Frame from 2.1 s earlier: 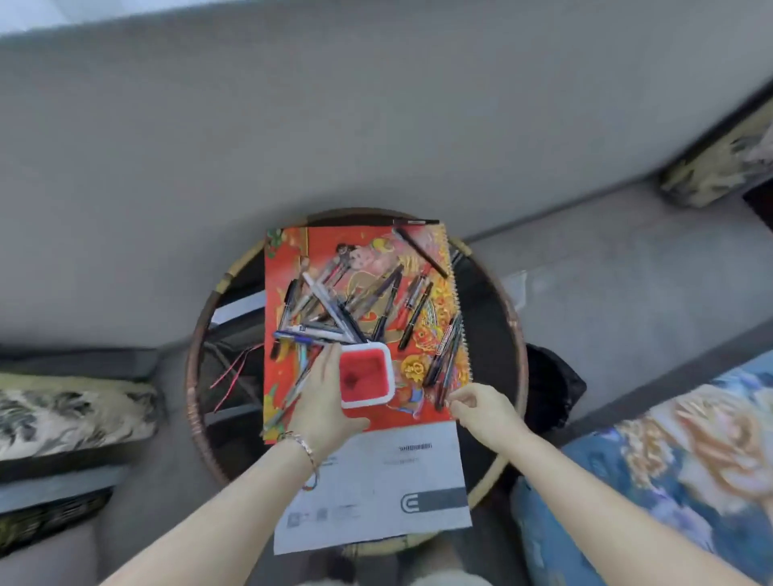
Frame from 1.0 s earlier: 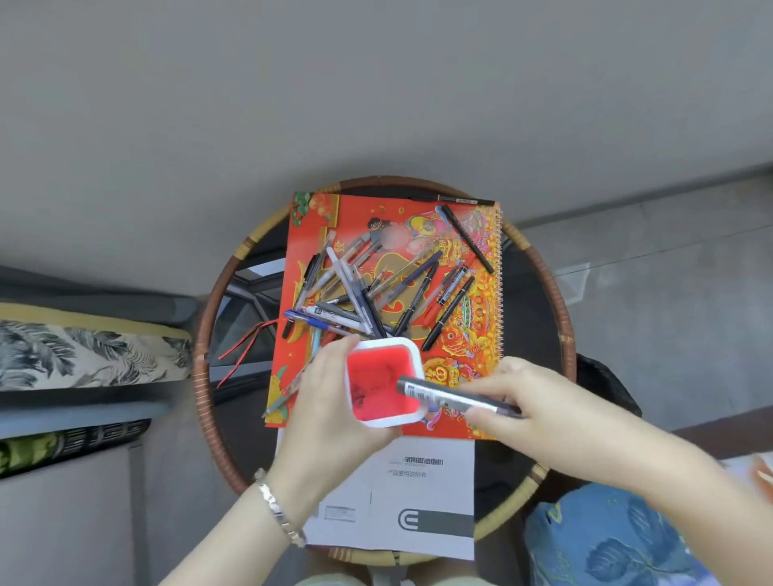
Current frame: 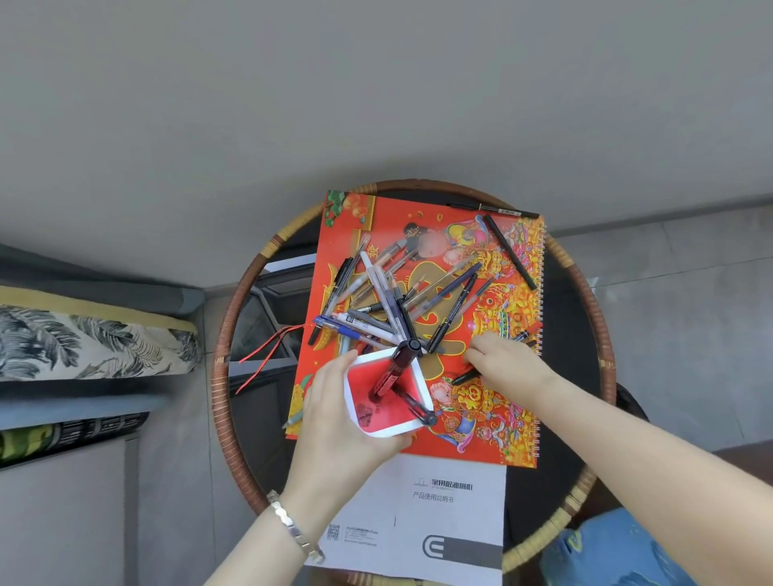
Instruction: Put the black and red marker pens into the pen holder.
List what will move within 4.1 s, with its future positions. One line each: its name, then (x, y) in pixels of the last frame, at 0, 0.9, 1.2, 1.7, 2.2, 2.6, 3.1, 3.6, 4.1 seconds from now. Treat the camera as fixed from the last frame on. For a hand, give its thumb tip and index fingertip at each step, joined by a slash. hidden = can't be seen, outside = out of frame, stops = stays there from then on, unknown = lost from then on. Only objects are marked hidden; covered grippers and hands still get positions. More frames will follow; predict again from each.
white pen holder with red interior: (388, 393) (434, 389) (393, 363) (376, 364) (442, 368) (425, 352) (385, 334) (352, 351) (375, 366)
bunch of black markers: (397, 369) (453, 357) (407, 331) (388, 328) (463, 335) (437, 315) (398, 293) (362, 310) (386, 327)
red and black marker pair: (489, 359) (451, 389) (412, 355) (391, 354) (447, 357) (443, 345) (402, 332) (368, 347) (388, 367)
black and translucent pen pair: (453, 314) (453, 314) (453, 314) (474, 324) (487, 364) (429, 348) (386, 326) (350, 343) (373, 356)
slim black pen: (508, 251) (508, 251) (508, 251) (508, 251) (508, 251) (508, 251) (483, 260) (452, 277) (509, 294)
blue pen with translucent cap: (446, 291) (446, 291) (446, 291) (446, 291) (446, 291) (446, 291) (446, 291) (454, 286) (490, 288)
left hand: (424, 435)/(371, 346) (473, 434)/(418, 337) (445, 408)/(378, 316) (417, 406)/(355, 322) (472, 414)/(426, 319) (463, 390)/(403, 307) (429, 372)/(366, 294) (397, 388)/(349, 316) (415, 405)/(354, 317)
right hand: (482, 360)/(463, 345) (491, 373)/(459, 357) (477, 329)/(450, 307) (464, 332)/(460, 324) (471, 349)/(485, 349) (472, 340)/(452, 290) (488, 285)/(491, 268) (431, 294)/(448, 309) (498, 325)/(491, 343)

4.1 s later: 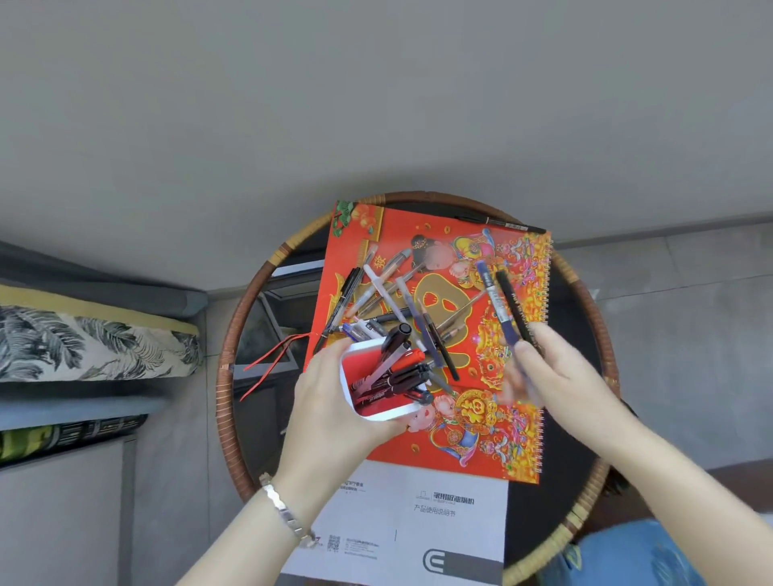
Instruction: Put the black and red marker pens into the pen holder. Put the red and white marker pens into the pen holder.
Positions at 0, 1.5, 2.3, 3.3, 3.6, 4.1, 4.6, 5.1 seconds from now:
white pen holder with red interior: (383, 379) (362, 380) (451, 407) (481, 405) (476, 404) (461, 405) (471, 413) (476, 415)
bunch of black markers: (395, 342) (375, 341) (475, 369) (525, 382) (518, 380) (502, 383) (513, 396) (527, 401)
red and black marker pair: (396, 382) (385, 377) hidden (506, 412) (500, 411) (489, 413) (498, 429) (515, 437)
slim black pen: (517, 312) (481, 353) hidden hidden hidden hidden hidden hidden
blue pen with translucent cap: (498, 304) (496, 272) (456, 396) (485, 371) (482, 366) (466, 366) (479, 376) (493, 416)
red and gray gel pen pair: (333, 408) (333, 408) (333, 408) (343, 385) (322, 369) (345, 321) (427, 429) (424, 422)
left hand: (422, 420)/(362, 330) (407, 417)/(346, 339) (477, 458)/(436, 347) (342, 385)/(336, 381) (324, 379)/(322, 399) (383, 316)/(386, 317) (454, 404)/(420, 335) (433, 398)/(418, 347)
right hand: (506, 342)/(498, 361) (460, 319)/(464, 321) (488, 398)/(475, 339) (470, 462)/(496, 386) (465, 463)/(489, 381) (447, 460)/(471, 374) (455, 476)/(480, 383) (467, 480)/(492, 402)

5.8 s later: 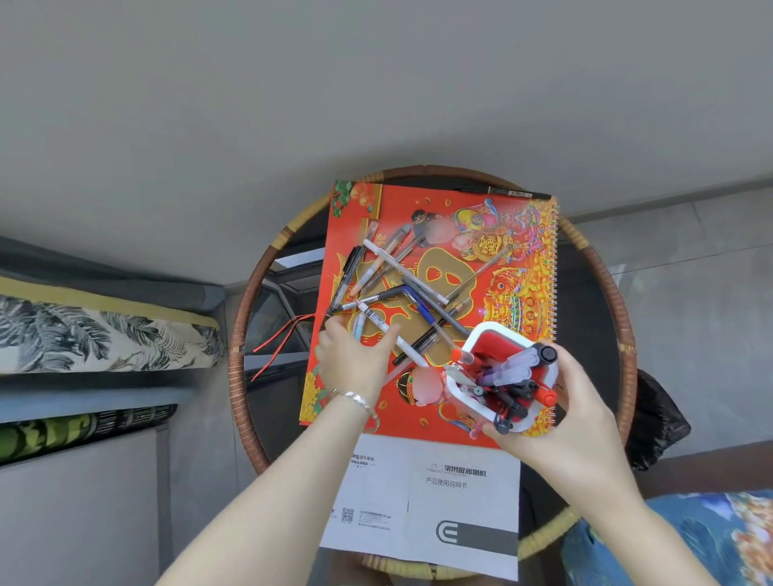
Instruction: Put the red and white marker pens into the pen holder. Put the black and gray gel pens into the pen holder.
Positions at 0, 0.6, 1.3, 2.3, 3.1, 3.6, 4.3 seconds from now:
white pen holder with red interior: (496, 377) (492, 377) (469, 373) (466, 394) (476, 378) (490, 369) (497, 377)
bunch of black markers: (541, 355) (532, 354) (478, 343) (494, 373) (504, 361) (542, 352) (546, 361)
red and black marker pair: (535, 394) (526, 391) (482, 382) (492, 415) (496, 397) (522, 382) (525, 391)
white marker and pale blue pen pair: (389, 332) (365, 329) (369, 279) (405, 331) (455, 338) (466, 340) (482, 354)
gray and black gel pen pair: (403, 364) (403, 364) (403, 364) (403, 364) (403, 364) (382, 387) (404, 355)
left hand: (398, 321)/(345, 320) (370, 343)/(364, 350) (430, 331)/(429, 314) (431, 351)/(388, 279) (466, 367)/(472, 319) (381, 400)/(366, 395) (398, 361)/(390, 359)
right hand: (481, 429)/(515, 347) (479, 433)/(504, 353) (453, 428)/(479, 333) (452, 458)/(481, 359) (459, 436)/(482, 340) (464, 417)/(510, 341) (472, 426)/(516, 354)

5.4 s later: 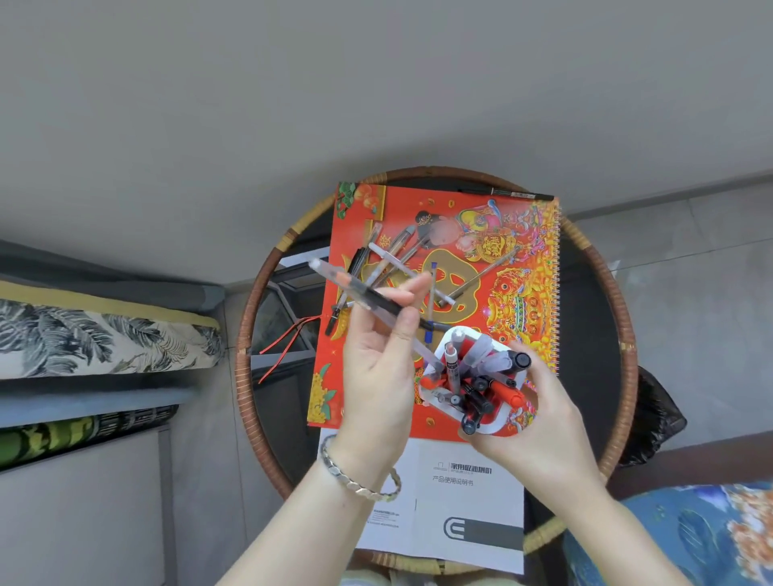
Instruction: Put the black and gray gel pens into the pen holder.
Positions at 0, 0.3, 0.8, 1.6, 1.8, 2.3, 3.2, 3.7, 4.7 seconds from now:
white pen holder with red interior: (472, 381) (484, 382) (491, 383) (482, 367) (498, 345) (502, 341) (487, 360) (494, 380) (489, 377)
bunch of black markers: (519, 361) (521, 366) (533, 368) (514, 348) (530, 328) (549, 325) (530, 343) (521, 360) (532, 363)
red and black marker pair: (504, 394) (506, 397) (515, 393) (498, 374) (513, 353) (532, 351) (514, 369) (499, 379) (509, 381)
white marker and pale blue pen pair: (453, 366) (460, 363) (471, 359) (465, 349) (476, 341) (503, 322) (485, 339) hidden hidden
gray and black gel pen pair: (372, 304) (421, 370) (438, 370) hidden hidden hidden hidden hidden hidden
gel pen with dark gray cap: (387, 295) (387, 295) (387, 295) (387, 295) (387, 295) (390, 310) (409, 298) (507, 326) (414, 335)
slim dark gray pen: (412, 310) (412, 310) (412, 310) (412, 310) (412, 310) (412, 310) (415, 331) (435, 345) (465, 365)
left hand: (417, 306)/(418, 298) (463, 375)/(470, 371) (464, 360)/(476, 353) (449, 334)/(454, 298) (493, 325)/(491, 285) (387, 324)/(376, 306) (391, 323)/(391, 332) (492, 347)/(492, 312) (445, 351)/(442, 340)
right hand: (458, 436)/(493, 345) (469, 437)/(500, 349) (477, 435)/(511, 346) (461, 420)/(493, 327) (461, 387)/(503, 311) (481, 392)/(523, 316) (473, 413)/(508, 329) (457, 428)/(493, 346) (466, 434)/(499, 348)

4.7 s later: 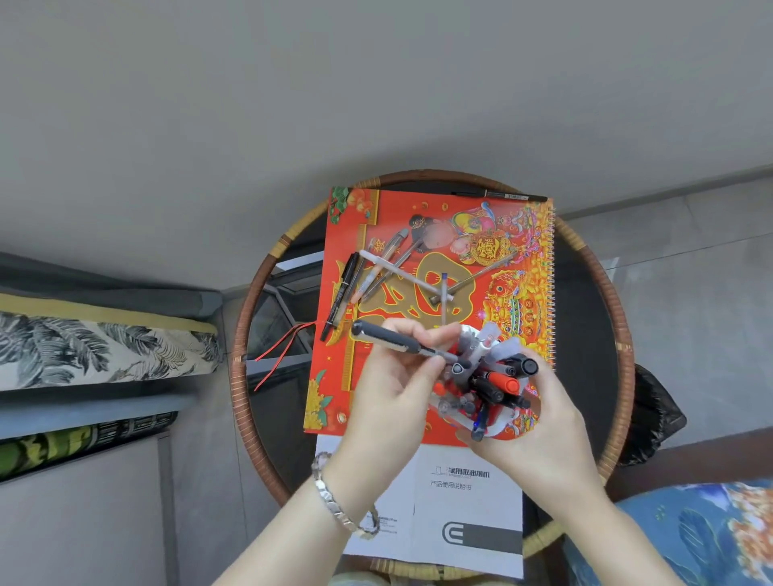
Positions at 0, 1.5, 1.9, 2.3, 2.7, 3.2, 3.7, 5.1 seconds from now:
white pen holder with red interior: (483, 382) (469, 345) (472, 366) (457, 378) (460, 385) (473, 387) (468, 393) (485, 386)
bunch of black markers: (525, 367) (507, 325) (510, 345) (495, 359) (501, 366) (516, 370) (510, 376) (521, 372)
red and black marker pair: (502, 385) (491, 344) (493, 364) (479, 378) (481, 385) (495, 389) (490, 389) (503, 382)
black marker and clear pen pair: (343, 295) (349, 287) (321, 297) (309, 285) (363, 335) (385, 349) (400, 364) hidden
left hand: (438, 357)/(433, 347) (342, 309)/(335, 302) (323, 325)/(328, 335) (362, 304)/(362, 298) (414, 343)/(402, 342) (423, 346)/(447, 328) (435, 367)/(414, 316) (464, 362)/(472, 320)
right hand: (460, 440)/(493, 352) (456, 397)/(483, 313) (451, 416)/(486, 332) (438, 435)/(470, 347) (447, 443)/(479, 349) (457, 443)/(491, 352) (451, 451)/(486, 359) (460, 441)/(495, 354)

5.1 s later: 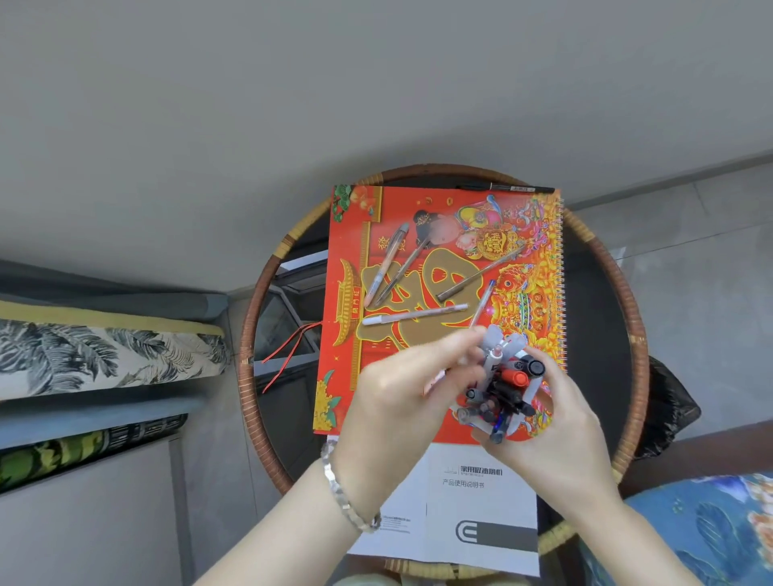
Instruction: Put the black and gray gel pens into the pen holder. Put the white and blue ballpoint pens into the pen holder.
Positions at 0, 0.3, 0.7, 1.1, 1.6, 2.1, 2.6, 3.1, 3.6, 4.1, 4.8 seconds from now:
white pen holder with red interior: (496, 384) (476, 369) (466, 370) (475, 370) (505, 348) (497, 349) (489, 350) (463, 382) (468, 376) (474, 374) (500, 368)
bunch of black markers: (534, 369) (518, 352) (497, 349) (510, 345) (544, 323) (534, 326) (522, 326) (497, 356) (502, 349) (515, 350) (544, 347)
red and black marker pair: (515, 379) (501, 365) (478, 357) (493, 356) (526, 334) (515, 338) (504, 338) (479, 369) (484, 363) (495, 360) (524, 355)
white ballpoint pen: (414, 314) (414, 314) (414, 314) (414, 314) (423, 309) (398, 240) (375, 280) (317, 282) (386, 318) (380, 301) (405, 299)
clear gray ballpoint pen: (402, 271) (402, 271) (402, 271) (402, 271) (395, 262) (407, 257) (387, 295) (314, 301) (393, 323) (460, 354) hidden
left hand: (476, 362)/(483, 318) (435, 344)/(431, 296) (433, 355)/(448, 322) (437, 322)/(452, 292) (407, 312)/(388, 272) (382, 265)/(375, 267) (373, 304)/(374, 302) (365, 311)/(378, 311) (417, 349)/(423, 341) (410, 339)/(427, 339) (396, 335)/(401, 310)
right hand: (473, 440)/(506, 351) (468, 424)/(499, 333) (454, 427)/(480, 332) (459, 423)/(490, 333) (486, 401)/(525, 318) (481, 406)/(517, 321) (475, 404)/(506, 316) (454, 438)/(478, 352) (449, 432)/(476, 343) (465, 428)/(494, 335) (473, 418)/(519, 340)

